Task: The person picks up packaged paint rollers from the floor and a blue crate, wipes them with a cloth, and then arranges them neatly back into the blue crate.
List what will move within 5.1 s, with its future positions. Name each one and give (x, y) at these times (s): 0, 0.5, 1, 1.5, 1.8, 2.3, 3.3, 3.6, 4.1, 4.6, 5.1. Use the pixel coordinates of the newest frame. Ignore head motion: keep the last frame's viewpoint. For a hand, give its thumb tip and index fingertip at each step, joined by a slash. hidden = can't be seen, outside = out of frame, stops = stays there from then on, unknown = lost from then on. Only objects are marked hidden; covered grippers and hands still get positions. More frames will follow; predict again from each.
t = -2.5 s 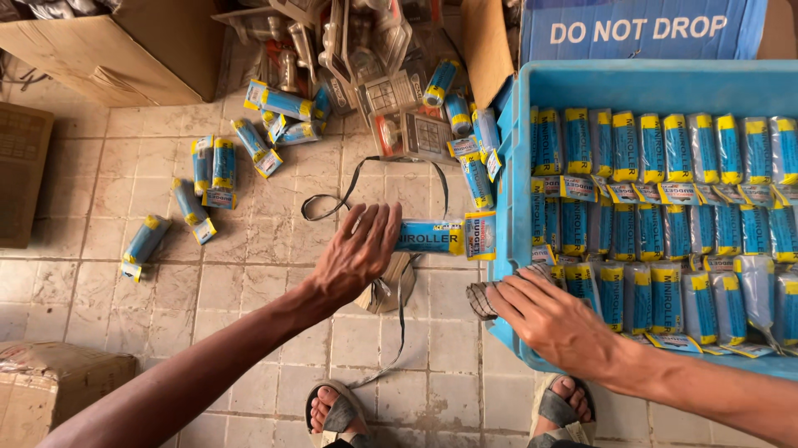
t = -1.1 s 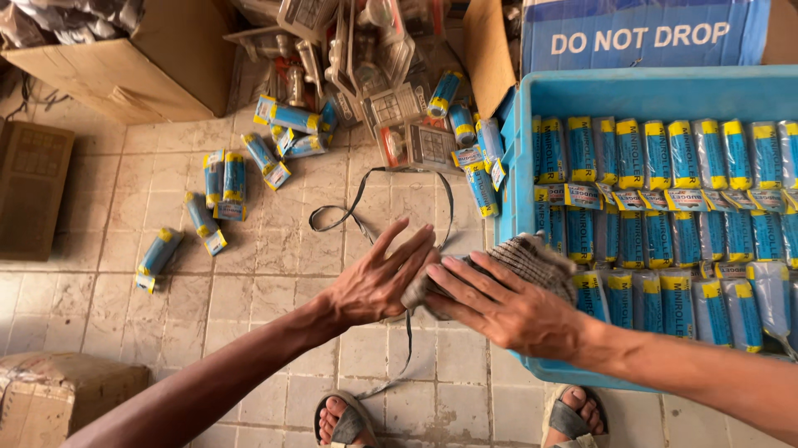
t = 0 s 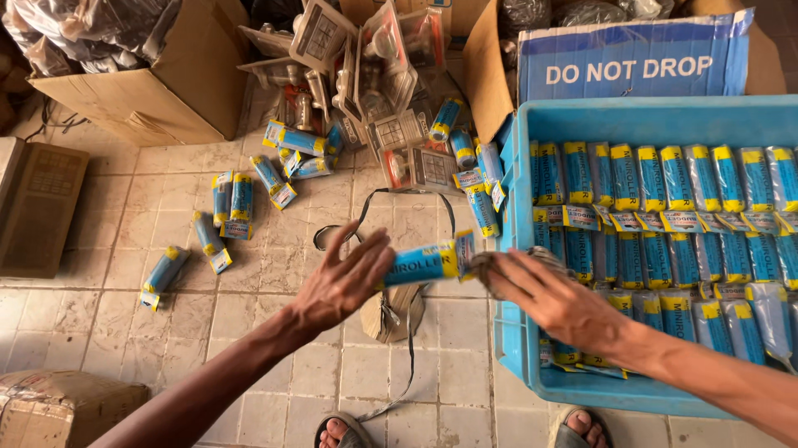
blue and yellow packaged paint roller: (421, 264) (433, 264) (461, 291) (450, 263) (444, 264) (440, 300) (441, 278) (453, 285) (469, 285) (570, 275) (571, 264)
grey checked cloth: (517, 265) (519, 293) (517, 325) (499, 287) (531, 261) (505, 277) (514, 271) (545, 285) (535, 326) (529, 347) (529, 347)
left hand: (386, 274)/(391, 253) (397, 282)/(403, 249) (420, 293)/(441, 269) (418, 262)/(425, 245) (416, 266)/(418, 255) (417, 293)/(427, 283) (424, 290)/(430, 267) (428, 308)/(422, 274) (435, 296)/(438, 264) (546, 270)/(570, 229) (546, 233)/(572, 235)
right hand: (540, 284)/(488, 277) (503, 333)/(462, 322) (502, 317)/(470, 308) (494, 296)/(472, 277) (509, 282)/(472, 267) (525, 293)/(464, 287) (507, 308)/(469, 297) (544, 302)/(507, 293) (509, 409)/(492, 365) (581, 276)/(561, 247) (562, 295)/(565, 249)

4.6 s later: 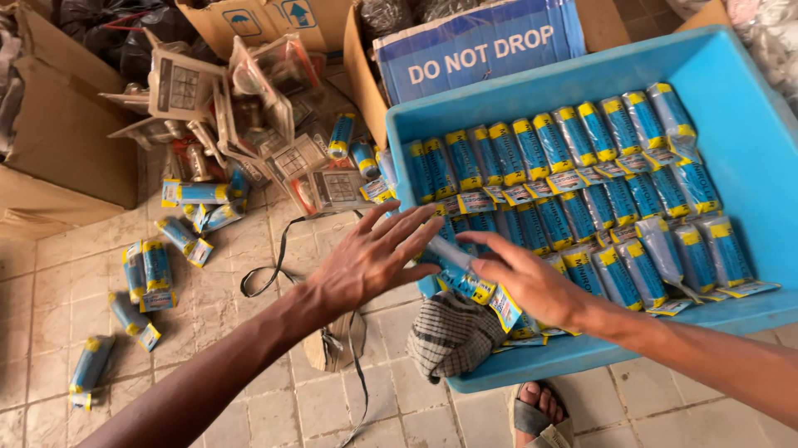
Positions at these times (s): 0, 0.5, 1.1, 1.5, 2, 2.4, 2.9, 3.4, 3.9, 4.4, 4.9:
blue and yellow packaged paint roller: (456, 264) (479, 240) (463, 243) (431, 235) stops
blue and yellow packaged paint roller: (131, 319) (131, 319) (131, 319) (131, 319) (131, 319) (131, 319) (158, 337) (172, 337) (287, 307) (315, 295) (277, 332)
grey checked cloth: (451, 336) (451, 336) (451, 336) (451, 336) (451, 336) (451, 336) (451, 336) (451, 336) (451, 336) (441, 357) (383, 296)
left hand: (438, 264)/(442, 221) (453, 220)/(476, 215) (454, 224)/(455, 238) (430, 251)/(435, 243) (243, 407)/(249, 391) (173, 314)/(169, 284) (216, 326)/(214, 316) (216, 323)/(223, 303) (305, 297)/(307, 280) (326, 293)/(333, 271) (313, 322)/(327, 302)
right hand: (478, 258)/(459, 234) (475, 276)/(470, 232) (478, 267)/(454, 250) (473, 236)/(458, 218) (326, 343)/(316, 344) (244, 342)/(231, 322) (222, 343)/(216, 310) (290, 320)/(296, 290) (405, 300)/(403, 258) (474, 378)/(484, 358) (411, 299)/(363, 296)

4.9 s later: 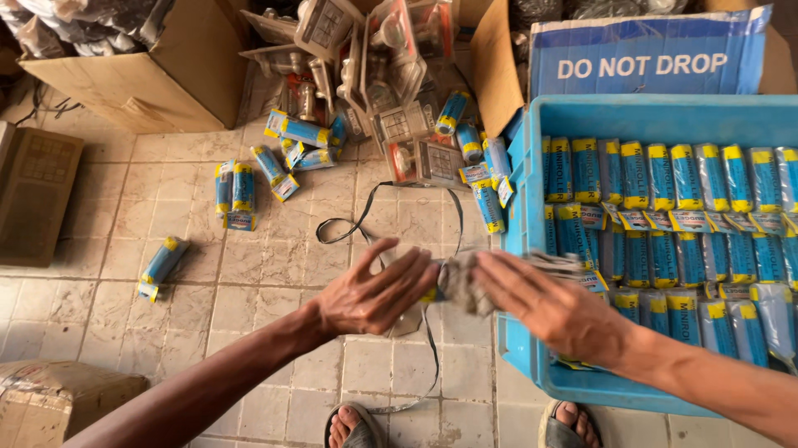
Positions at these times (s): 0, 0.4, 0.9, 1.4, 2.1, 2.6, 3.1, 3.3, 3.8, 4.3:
blue and yellow packaged paint roller: (436, 281) (436, 286) (436, 292) (435, 298) (421, 269) (422, 244) (455, 276) (455, 278) (437, 283) (451, 290)
grey checked cloth: (499, 280) (467, 290) (488, 291) (487, 297) (518, 278) (580, 282) (520, 292) (522, 295) (524, 269) (513, 276)
left hand: (413, 284)/(435, 269) (419, 303)/(414, 304) (420, 299)/(426, 292) (416, 293)/(426, 281) (375, 251)/(380, 239) (372, 240)/(378, 222) (430, 291)/(440, 252) (423, 277)/(443, 255) (436, 292)/(440, 257) (444, 288)/(455, 272)
right hand: (520, 291)/(475, 273) (509, 299)/(445, 292) (508, 325)/(458, 305) (522, 319)/(471, 306) (579, 275)/(527, 256) (564, 304)/(550, 303) (530, 276)/(515, 279) (527, 269)/(501, 266) (489, 311)/(459, 274) (496, 291)/(450, 276)

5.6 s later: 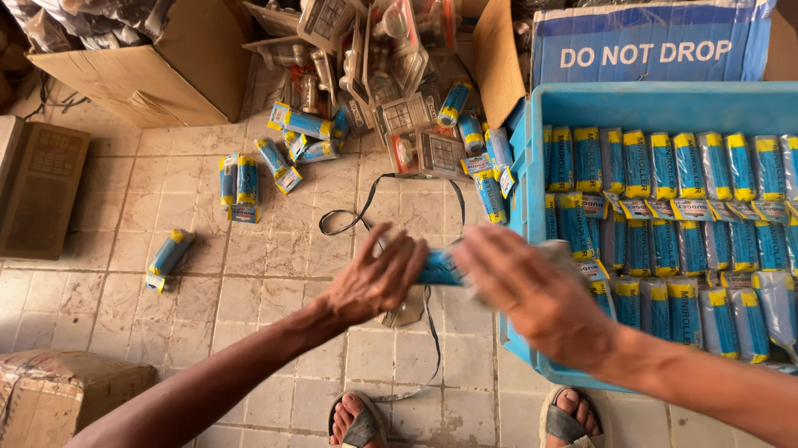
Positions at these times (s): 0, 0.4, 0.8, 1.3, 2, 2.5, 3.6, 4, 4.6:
blue and yellow packaged paint roller: (439, 268) (446, 276) (449, 280) (405, 257) (474, 286) (613, 236) (566, 251) (592, 233) (592, 233)
grey checked cloth: (530, 268) (532, 270) (526, 260) (596, 298) (559, 315) stops
left hand: (421, 260)/(424, 244) (414, 263)/(419, 256) (417, 269)/(418, 259) (363, 248)/(369, 239) (432, 262)/(442, 251) (580, 198)/(608, 181) (559, 243)/(555, 211) (569, 243)/(570, 223) (294, 334)/(287, 330)
right hand: (478, 290)/(458, 253) (527, 276)/(486, 251) (542, 273)/(489, 245) (629, 269)/(566, 226) (526, 339)/(512, 308) (607, 253)/(625, 211) (561, 268)/(577, 227) (589, 254)/(595, 219) (379, 303)/(372, 294)

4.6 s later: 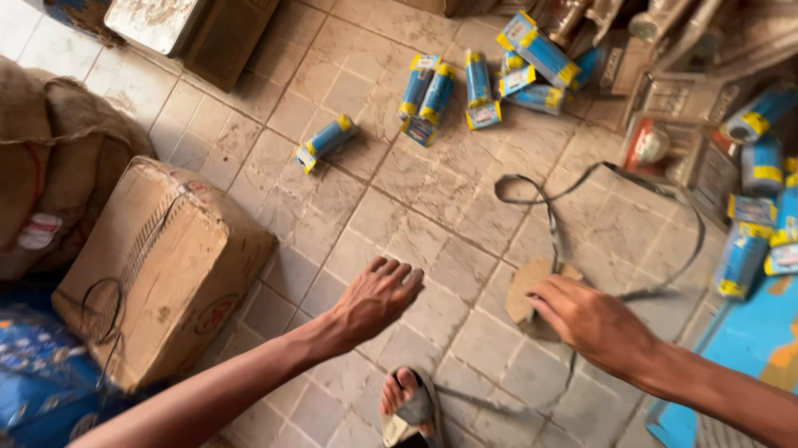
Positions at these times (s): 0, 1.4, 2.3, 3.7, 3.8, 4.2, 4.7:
blue and yellow packaged paint roller: (327, 141) (454, 221) outside (790, 381) (704, 329) (768, 371) outside
left hand: (424, 286)/(417, 278) (454, 249)/(464, 222) (701, 367)/(679, 315) (581, 285)/(622, 272) (570, 275)/(609, 261) (607, 289)/(648, 275) (639, 344)/(669, 338)
right hand: (533, 308)/(528, 294) (502, 262)/(489, 228) (631, 359)/(615, 341) (756, 398)/(752, 343) outside/(701, 406) outside (717, 431)/(685, 384)

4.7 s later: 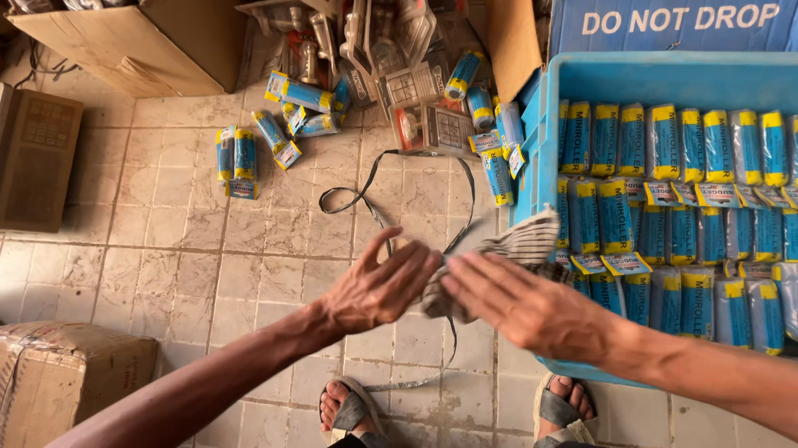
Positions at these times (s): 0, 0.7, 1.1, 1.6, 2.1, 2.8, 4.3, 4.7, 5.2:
blue and yellow packaged paint roller: (439, 264) (445, 276) (439, 262) (428, 214) (447, 243) hidden hidden (407, 249) (446, 271)
grey checked cloth: (493, 264) (504, 262) (550, 266) (540, 273) (514, 278) (474, 268) (484, 295) (558, 293) (519, 325)
left hand: (420, 273)/(435, 258) (414, 268)/(426, 255) (402, 259)/(415, 248) (377, 235)/(386, 201) (421, 270)/(426, 224) (430, 276)/(429, 264) (414, 294)/(416, 304) (365, 267)/(366, 241) (400, 274)/(412, 249)
right hand: (487, 307)/(447, 284) (537, 261)/(483, 240) (551, 253)/(507, 236) (544, 274)/(510, 257) (537, 271)/(496, 243) (473, 299)/(429, 270) (494, 305)/(435, 301) (575, 320)/(536, 280) (529, 342)/(512, 307)

